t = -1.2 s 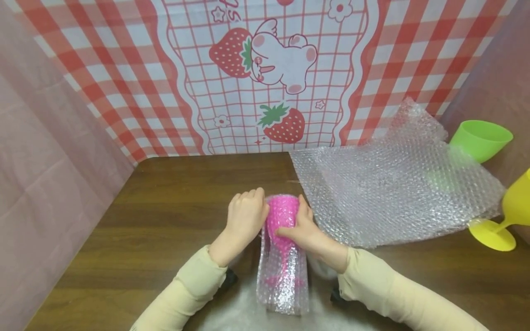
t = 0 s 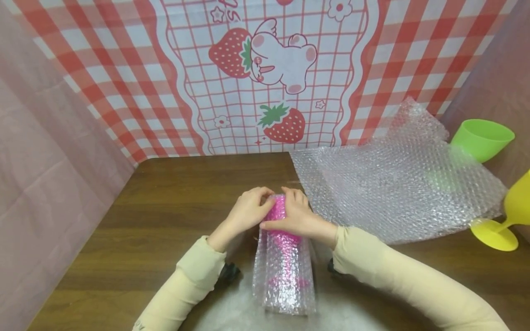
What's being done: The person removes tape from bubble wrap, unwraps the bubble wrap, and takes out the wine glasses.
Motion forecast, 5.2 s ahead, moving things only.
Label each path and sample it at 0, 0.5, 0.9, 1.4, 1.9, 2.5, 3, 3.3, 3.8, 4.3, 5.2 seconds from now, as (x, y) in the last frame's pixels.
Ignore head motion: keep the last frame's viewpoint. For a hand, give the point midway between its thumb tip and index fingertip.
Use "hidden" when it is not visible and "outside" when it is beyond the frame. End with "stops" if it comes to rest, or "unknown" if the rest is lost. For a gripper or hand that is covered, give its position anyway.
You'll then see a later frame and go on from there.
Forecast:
left hand: (280, 196) (278, 195) (274, 196) (272, 195) (269, 196) (268, 196) (277, 200) (277, 200) (274, 198) (269, 195) (258, 190)
right hand: (278, 203) (280, 208) (282, 208) (286, 207) (289, 207) (290, 208) (284, 205) (286, 206) (289, 206) (291, 202) (300, 200)

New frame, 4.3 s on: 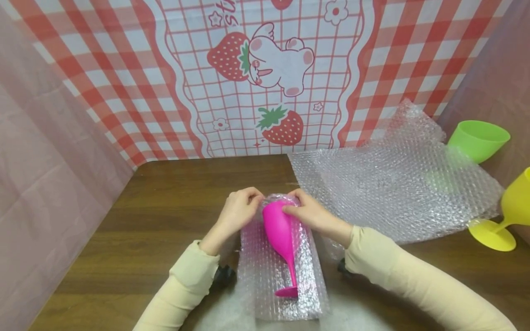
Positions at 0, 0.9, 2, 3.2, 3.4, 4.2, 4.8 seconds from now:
clear bubble wrap sheet: (281, 258) (275, 255) (271, 250) (280, 243) stops
left hand: (268, 197) (256, 192) (244, 187) (233, 186) (230, 186) (227, 193) (228, 194)
right hand: (290, 204) (298, 201) (307, 189) (324, 182) (325, 184) (327, 189) (327, 193)

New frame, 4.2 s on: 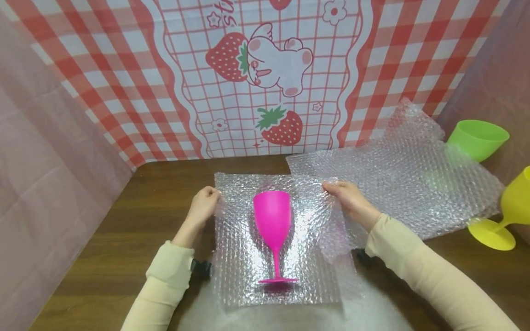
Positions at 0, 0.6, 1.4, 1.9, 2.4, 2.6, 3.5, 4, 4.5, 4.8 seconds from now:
right hand: (327, 189) (327, 193) (328, 196) (328, 195) (330, 191) (330, 189) (296, 202) (283, 213) stops

